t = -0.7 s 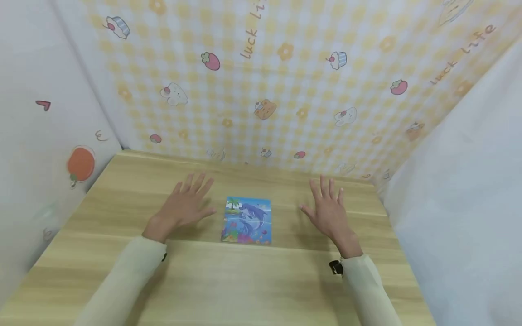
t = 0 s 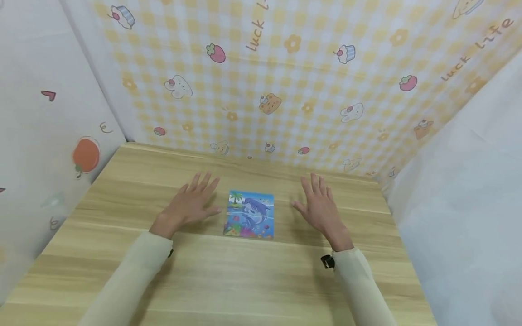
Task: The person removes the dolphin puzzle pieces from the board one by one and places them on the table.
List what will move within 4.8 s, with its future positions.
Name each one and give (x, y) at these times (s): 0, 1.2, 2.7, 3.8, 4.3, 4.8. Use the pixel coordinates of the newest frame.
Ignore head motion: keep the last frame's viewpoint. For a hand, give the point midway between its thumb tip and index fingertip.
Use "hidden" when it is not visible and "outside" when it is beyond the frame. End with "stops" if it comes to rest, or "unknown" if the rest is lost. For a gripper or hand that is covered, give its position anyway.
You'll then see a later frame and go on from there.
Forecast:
palm tree puzzle piece: (237, 199) (237, 199) (237, 199) (237, 196) (237, 196) (260, 185)
right hand: (295, 191) (262, 196) (241, 195) (239, 194) (240, 193) (261, 180)

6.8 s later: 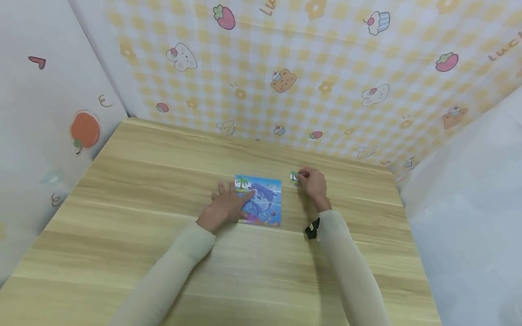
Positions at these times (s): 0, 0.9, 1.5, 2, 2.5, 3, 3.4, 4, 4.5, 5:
right hand: (295, 174) (256, 186) (255, 189) (256, 188) (258, 182) stops

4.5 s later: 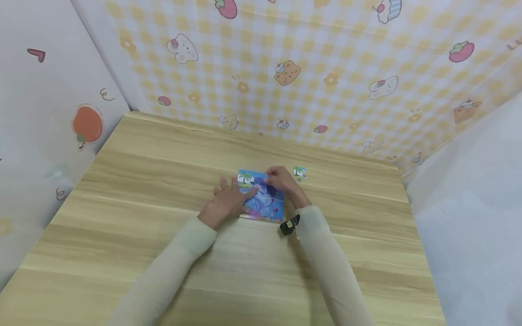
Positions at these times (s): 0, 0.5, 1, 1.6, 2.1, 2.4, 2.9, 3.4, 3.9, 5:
dolphin head puzzle piece: (262, 180) (261, 181) (260, 179) (292, 168) (314, 171) (319, 173) stops
right hand: (261, 179) (261, 179) (259, 175) (295, 166) (318, 171) (322, 172) (319, 175) (315, 173) (273, 185) (273, 185)

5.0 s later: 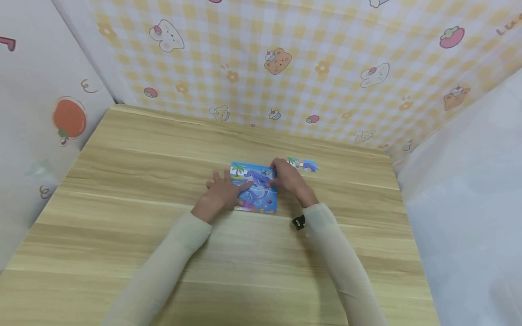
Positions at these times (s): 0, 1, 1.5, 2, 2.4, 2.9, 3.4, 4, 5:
blue sky corner puzzle piece: (270, 173) (284, 169) (317, 166) (325, 168) stops
right hand: (266, 177) (283, 164) (314, 159) (325, 162) (325, 164) (324, 166) (322, 161) (270, 167) (241, 180)

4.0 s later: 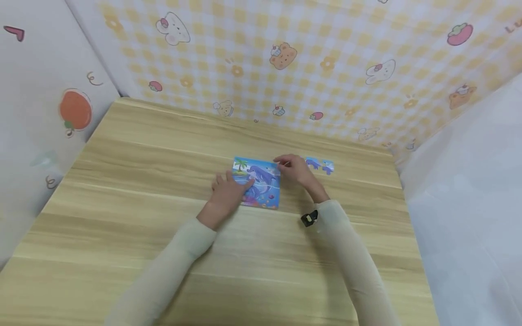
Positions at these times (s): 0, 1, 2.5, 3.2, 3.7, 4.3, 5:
blue water edge puzzle piece: hidden (241, 180) (243, 179) (271, 175) (295, 176) stops
right hand: (273, 163) (244, 176) (244, 175) (272, 168) (297, 173) (298, 178) (261, 176)

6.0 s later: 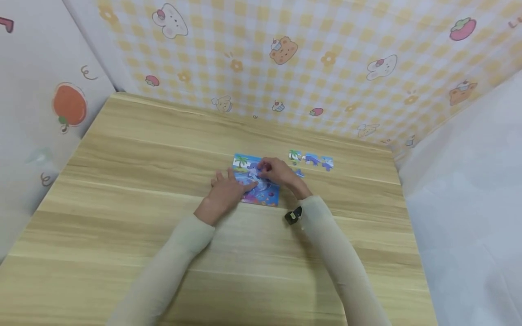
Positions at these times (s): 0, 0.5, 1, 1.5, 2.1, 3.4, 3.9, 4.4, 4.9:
dolphin body puzzle piece: (257, 178) (255, 177) (255, 176) (262, 168) (302, 172) (313, 175) stops
left hand: (247, 185) (249, 188) (252, 189) (251, 189) (251, 187) (253, 188) (254, 188) (256, 190) (258, 192)
right hand: (255, 172) (254, 172) (254, 171) (260, 163) (302, 166) (312, 172) (278, 175) (270, 181) (270, 178)

